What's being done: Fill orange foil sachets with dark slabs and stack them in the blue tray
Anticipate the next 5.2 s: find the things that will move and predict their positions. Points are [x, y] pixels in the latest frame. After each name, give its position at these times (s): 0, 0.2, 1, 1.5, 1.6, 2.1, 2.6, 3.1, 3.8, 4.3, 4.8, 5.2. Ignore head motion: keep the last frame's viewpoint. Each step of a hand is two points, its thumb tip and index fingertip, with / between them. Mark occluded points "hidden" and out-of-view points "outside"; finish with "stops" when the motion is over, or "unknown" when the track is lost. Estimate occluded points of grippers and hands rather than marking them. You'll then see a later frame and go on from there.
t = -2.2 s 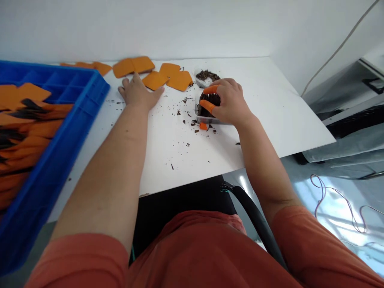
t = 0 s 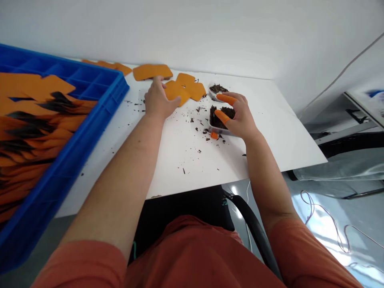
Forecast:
orange foil sachet: [176, 93] [176, 93] [176, 92] [191, 90] [196, 90] [212, 94] [219, 96] [224, 93] [215, 95] [202, 92] [215, 96] [223, 97]
left hand: [178, 98]/[164, 80] [183, 104]/[166, 86] [183, 101]/[164, 81] [194, 100]/[181, 73] [197, 102]/[186, 70] [212, 105]/[207, 88] [207, 93]/[208, 90] [212, 98]/[213, 95] [210, 94]/[204, 97] [200, 88]/[192, 92] [218, 97]/[206, 101] [224, 97]/[210, 101]
right hand: [218, 113]/[215, 99] [219, 113]/[215, 99] [218, 113]/[214, 98] [219, 112]/[217, 93] [222, 110]/[221, 87] [225, 103]/[220, 88] [232, 92]/[227, 91] [236, 91]/[232, 90] [226, 95]/[222, 93] [218, 103]/[218, 92] [216, 104]/[214, 92] [225, 95]/[228, 81]

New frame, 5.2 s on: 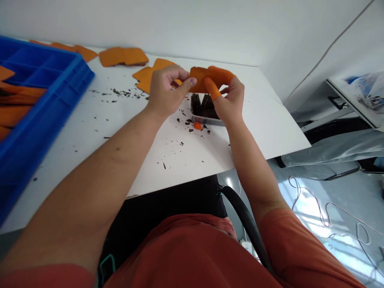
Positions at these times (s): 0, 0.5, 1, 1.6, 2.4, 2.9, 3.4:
orange foil sachet: [200, 79] [199, 77] [200, 73] [204, 82] [201, 82] [200, 86] [200, 91]
left hand: [203, 81]/[189, 87] [203, 82]/[186, 87] [204, 79]/[185, 86] [211, 93]/[189, 93] [212, 105]/[192, 101] [209, 113]/[190, 104] [207, 110]/[188, 103]
right hand: [205, 79]/[209, 65] [208, 82]/[228, 53] [198, 85]/[211, 55] [195, 91]/[209, 66] [196, 97]/[205, 68] [193, 97]/[201, 73] [195, 95]/[200, 77]

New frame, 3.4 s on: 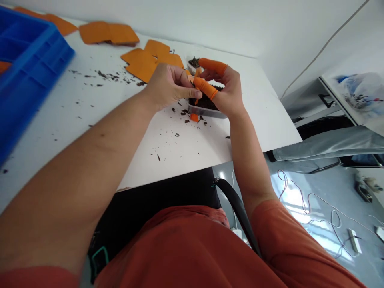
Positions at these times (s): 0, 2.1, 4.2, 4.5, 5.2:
orange foil sachet: [197, 78] [192, 70] [201, 66] [203, 82] [200, 80]
left hand: [204, 99]/[184, 91] [200, 84]/[193, 66] [188, 69]/[195, 69] [207, 78]/[199, 80] [204, 82]/[190, 80]
right hand: [192, 82]/[197, 63] [205, 77]/[199, 67] [205, 69]/[201, 65] unknown

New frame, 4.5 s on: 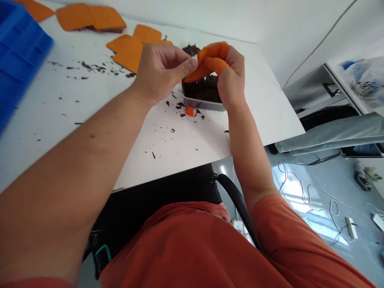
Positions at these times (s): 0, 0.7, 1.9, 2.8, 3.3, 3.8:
orange foil sachet: [198, 70] [194, 69] [194, 65] [207, 71] [189, 65] [189, 71]
left hand: [201, 65]/[193, 69] [198, 70]/[183, 69] [185, 62]/[186, 60] [198, 65]/[195, 75] [207, 59]/[191, 79] [209, 63]/[198, 63]

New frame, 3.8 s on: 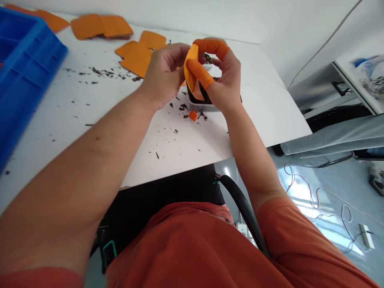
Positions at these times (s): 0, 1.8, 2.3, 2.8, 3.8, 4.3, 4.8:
orange foil sachet: [192, 74] [189, 73] [191, 71] [186, 75] [177, 83] [178, 84] [178, 100]
left hand: [212, 66]/[201, 66] [200, 80]/[193, 62] [214, 60]/[193, 66] [194, 25]/[190, 68] [191, 83]/[196, 84] [193, 85]/[197, 89] [187, 88]/[190, 97]
right hand: [190, 61]/[194, 53] [191, 63]/[202, 58] [193, 65]/[202, 60] [193, 66]/[197, 72] unknown

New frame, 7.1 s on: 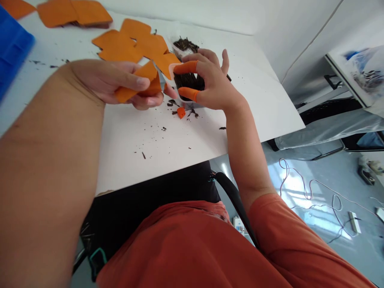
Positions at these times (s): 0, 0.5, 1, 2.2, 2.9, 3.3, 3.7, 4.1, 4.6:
orange foil sachet: [141, 83] [142, 91] [147, 95] [141, 83] [141, 87] [143, 95] [148, 82] [151, 85] [149, 86]
left hand: [156, 87]/[170, 102] [151, 98]/[166, 109] [159, 105]/[173, 114] [154, 78]/[171, 78] [154, 94]/[159, 101] [154, 118]/[164, 103] [157, 93]/[161, 90] [163, 88]/[157, 87] [152, 83]/[171, 92]
right hand: [184, 95]/[172, 78] [185, 99]/[172, 81] [187, 89]/[175, 78] [188, 71]/[157, 80] [169, 85]/[159, 95] [160, 104]/[159, 110] [167, 86]/[163, 100] [160, 106]/[161, 106] [147, 110]/[165, 108]

